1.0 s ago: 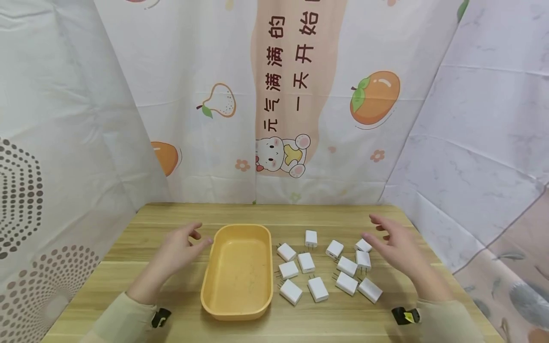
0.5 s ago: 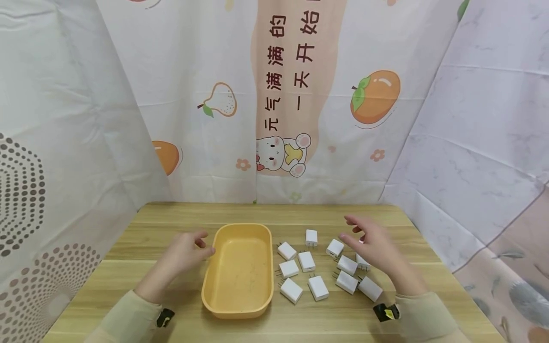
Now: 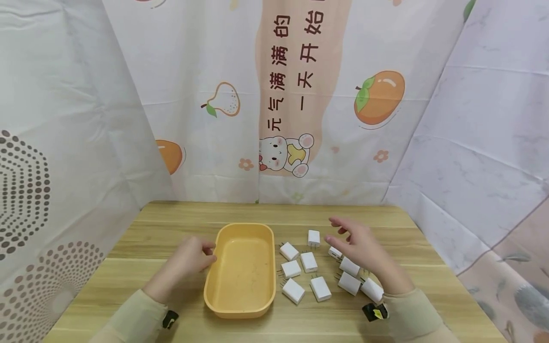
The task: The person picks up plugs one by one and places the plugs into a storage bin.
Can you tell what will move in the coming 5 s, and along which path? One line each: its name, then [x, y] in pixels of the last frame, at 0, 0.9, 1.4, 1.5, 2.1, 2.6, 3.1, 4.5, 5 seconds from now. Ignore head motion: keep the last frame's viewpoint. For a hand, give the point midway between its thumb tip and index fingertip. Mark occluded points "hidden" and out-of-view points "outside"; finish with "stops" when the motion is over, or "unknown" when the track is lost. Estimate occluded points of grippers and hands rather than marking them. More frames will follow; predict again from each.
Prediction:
white charger plug: [289, 252] [289, 252] [289, 252] [289, 252] [288, 250] [286, 250] [286, 249] [290, 243] [294, 239]
right hand: [333, 230] [314, 236] [302, 246] [301, 249] [298, 258] [298, 260] [297, 260] [301, 251] [303, 244]

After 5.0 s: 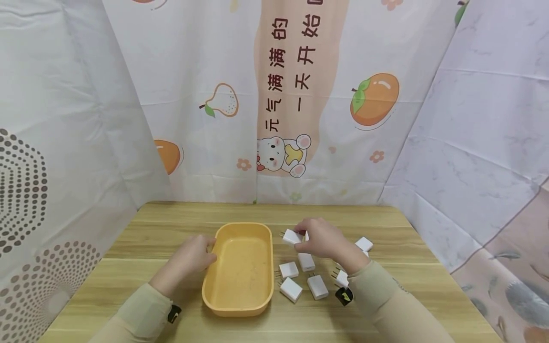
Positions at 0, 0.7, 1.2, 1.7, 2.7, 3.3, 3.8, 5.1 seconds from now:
white charger plug: [292, 237] [274, 247] [255, 257] [255, 261] [250, 281] [255, 291] stops
right hand: [301, 243] [282, 253] [263, 261] [262, 266] [259, 287] [258, 285] [258, 277] [320, 249]

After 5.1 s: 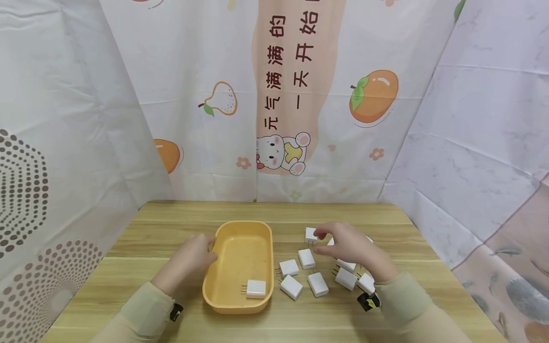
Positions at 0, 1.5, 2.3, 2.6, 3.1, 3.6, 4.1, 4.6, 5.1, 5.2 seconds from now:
right hand: [319, 246] [310, 254] [298, 263] [294, 267] [298, 273] [301, 273] [296, 273] [298, 274] [300, 271] [301, 270]

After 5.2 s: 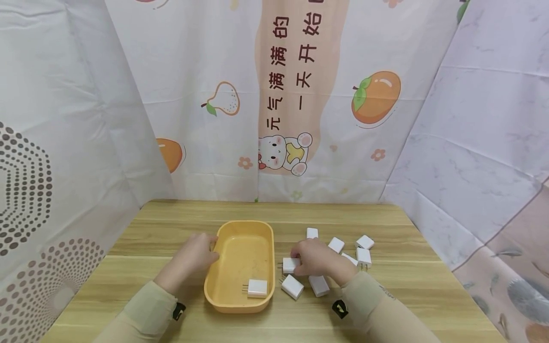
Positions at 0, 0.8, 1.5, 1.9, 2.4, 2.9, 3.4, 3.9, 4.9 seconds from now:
white charger plug: [291, 265] [299, 250] [296, 249] [286, 249] [269, 249] [261, 252] [259, 255] [256, 260] [256, 266]
right hand: [303, 270] [309, 254] [307, 255] [296, 254] [278, 254] [271, 255] [269, 258] [268, 264] [264, 271]

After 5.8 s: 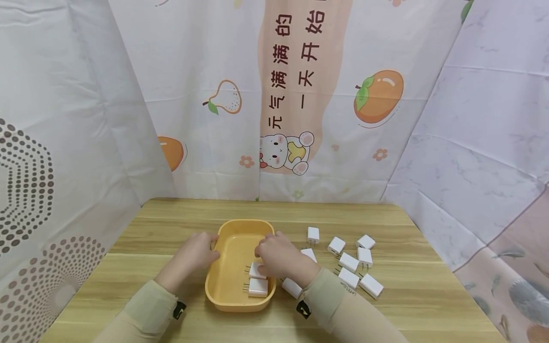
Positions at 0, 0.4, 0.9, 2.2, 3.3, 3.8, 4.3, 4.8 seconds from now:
right hand: [263, 266] [262, 261] [275, 251] [317, 240] [312, 249] [307, 258] [300, 278] [304, 295]

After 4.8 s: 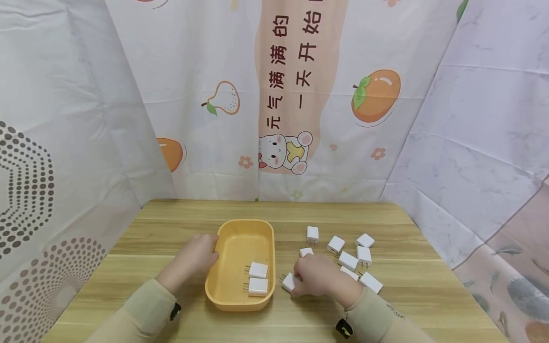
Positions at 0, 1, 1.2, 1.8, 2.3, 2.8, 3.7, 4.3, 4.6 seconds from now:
white charger plug: [290, 283] [289, 283] [290, 284] [289, 283] [295, 265] [306, 249] [300, 247] [280, 238] [270, 237]
right hand: [303, 294] [304, 294] [304, 295] [303, 293] [308, 274] [317, 260] [309, 254] [287, 246] [277, 244]

